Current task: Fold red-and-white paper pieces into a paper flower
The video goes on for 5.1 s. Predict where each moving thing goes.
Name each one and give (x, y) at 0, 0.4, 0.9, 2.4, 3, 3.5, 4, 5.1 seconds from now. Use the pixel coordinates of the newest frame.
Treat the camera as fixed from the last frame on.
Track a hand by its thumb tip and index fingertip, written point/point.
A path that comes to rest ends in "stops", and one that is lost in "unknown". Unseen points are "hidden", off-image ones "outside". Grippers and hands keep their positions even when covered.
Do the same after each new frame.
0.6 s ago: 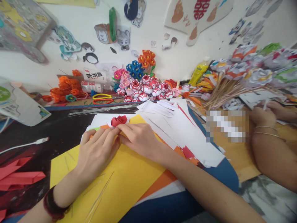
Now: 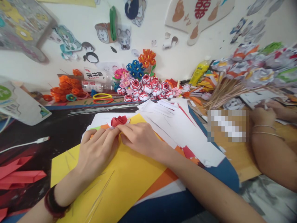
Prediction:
left hand: (115, 136)/(121, 131) (115, 136)/(121, 131) (116, 136)/(121, 131) (117, 134)/(118, 132) (114, 134)/(118, 134) (114, 135)/(116, 136) stops
right hand: (121, 133)/(121, 132) (122, 133)/(120, 132) (122, 133)/(122, 133) (126, 132)/(127, 135) (127, 134)/(129, 137) (127, 134)/(129, 137) (127, 135)/(130, 140) (125, 133)/(122, 133)

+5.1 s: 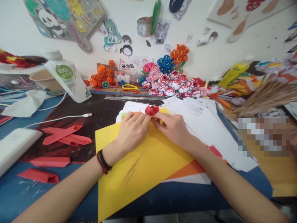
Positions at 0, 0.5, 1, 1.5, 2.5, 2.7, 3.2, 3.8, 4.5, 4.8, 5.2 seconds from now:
left hand: (147, 120)/(148, 122) (146, 121)/(148, 122) (147, 121)/(149, 123) (148, 121)/(149, 124) (151, 128)/(147, 133) (151, 127)/(148, 130) (147, 120)/(147, 123) (148, 122)/(147, 127) (151, 125)/(148, 131) stops
right hand: (156, 120)/(153, 120) (155, 121)/(152, 119) (155, 121)/(153, 119) (157, 121)/(153, 119) (165, 128)/(161, 132) (166, 127)/(161, 131) (157, 119)/(154, 118) (160, 122)/(156, 123) (164, 127)/(160, 129) stops

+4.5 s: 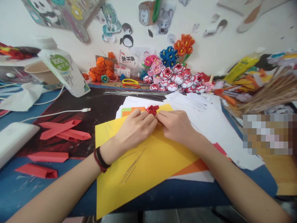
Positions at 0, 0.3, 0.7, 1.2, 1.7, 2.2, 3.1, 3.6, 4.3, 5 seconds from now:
left hand: (153, 121)/(149, 127) (154, 122)/(149, 128) (154, 123)/(150, 128) (155, 123)/(150, 128) (154, 123)/(150, 129) (153, 121)/(149, 127) (149, 114)/(148, 118) (150, 115)/(151, 119) (149, 114)/(151, 119) (151, 115)/(153, 116)
right hand: (166, 123)/(162, 125) (166, 123)/(162, 125) (166, 123)/(161, 125) (165, 124)/(161, 125) (165, 124)/(161, 125) (164, 122)/(160, 124) (160, 113)/(157, 113) (159, 114)/(156, 113) (158, 114)/(156, 113) (160, 113)/(156, 113)

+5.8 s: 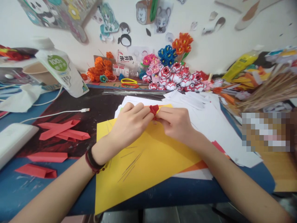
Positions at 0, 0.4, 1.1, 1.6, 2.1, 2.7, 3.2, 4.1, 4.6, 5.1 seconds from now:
left hand: (150, 115)/(148, 121) (151, 119)/(147, 125) (154, 121)/(151, 123) (150, 115)/(144, 117) (146, 119)/(146, 122) (149, 120)/(147, 125) (149, 123)/(148, 128) (150, 121)/(146, 125) (146, 117)/(143, 120) (144, 117)/(144, 118)
right hand: (163, 118)/(159, 124) (164, 119)/(161, 125) (163, 117)/(157, 121) (158, 116)/(155, 118) (154, 116)/(153, 117) (157, 112)/(156, 114) (156, 114)/(158, 115) (162, 104)/(160, 105) (167, 108)/(162, 108) (161, 118)/(162, 121)

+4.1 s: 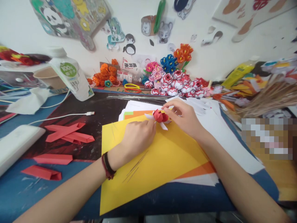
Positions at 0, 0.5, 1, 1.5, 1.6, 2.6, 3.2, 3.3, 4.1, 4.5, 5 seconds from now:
red-and-white paper flower: (160, 116) (158, 116) (156, 116) (155, 116) (155, 116) (158, 112) (154, 112) stops
left hand: (153, 125)/(149, 129) (150, 121)/(147, 124) (148, 121)/(147, 122) (155, 122)/(151, 123) (154, 121)/(151, 123) (155, 125)/(154, 123) (155, 121)/(155, 120) stops
right hand: (165, 109)/(163, 110) (170, 113)/(165, 113) (164, 123)/(165, 125) (161, 123)/(164, 126) (161, 124)/(165, 126) (167, 116)/(166, 118) (165, 112)/(163, 114) (167, 110)/(165, 111) (160, 120)/(161, 120) stops

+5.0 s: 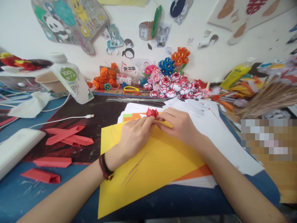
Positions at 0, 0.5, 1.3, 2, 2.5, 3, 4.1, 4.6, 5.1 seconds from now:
left hand: (152, 123)/(153, 121) (152, 124)/(154, 122) (152, 124)/(155, 119) (150, 124)/(150, 127) (151, 127)/(149, 133) (152, 130)/(150, 136) (149, 125)/(148, 131) (150, 123)/(149, 126) (150, 124)/(149, 126)
right hand: (159, 123)/(157, 122) (159, 122)/(157, 123) (161, 120)/(161, 123) (161, 123)/(158, 125) (160, 125)/(158, 127) (162, 128)/(164, 134) (160, 125)/(157, 127) (160, 121)/(157, 122) (160, 122)/(158, 125)

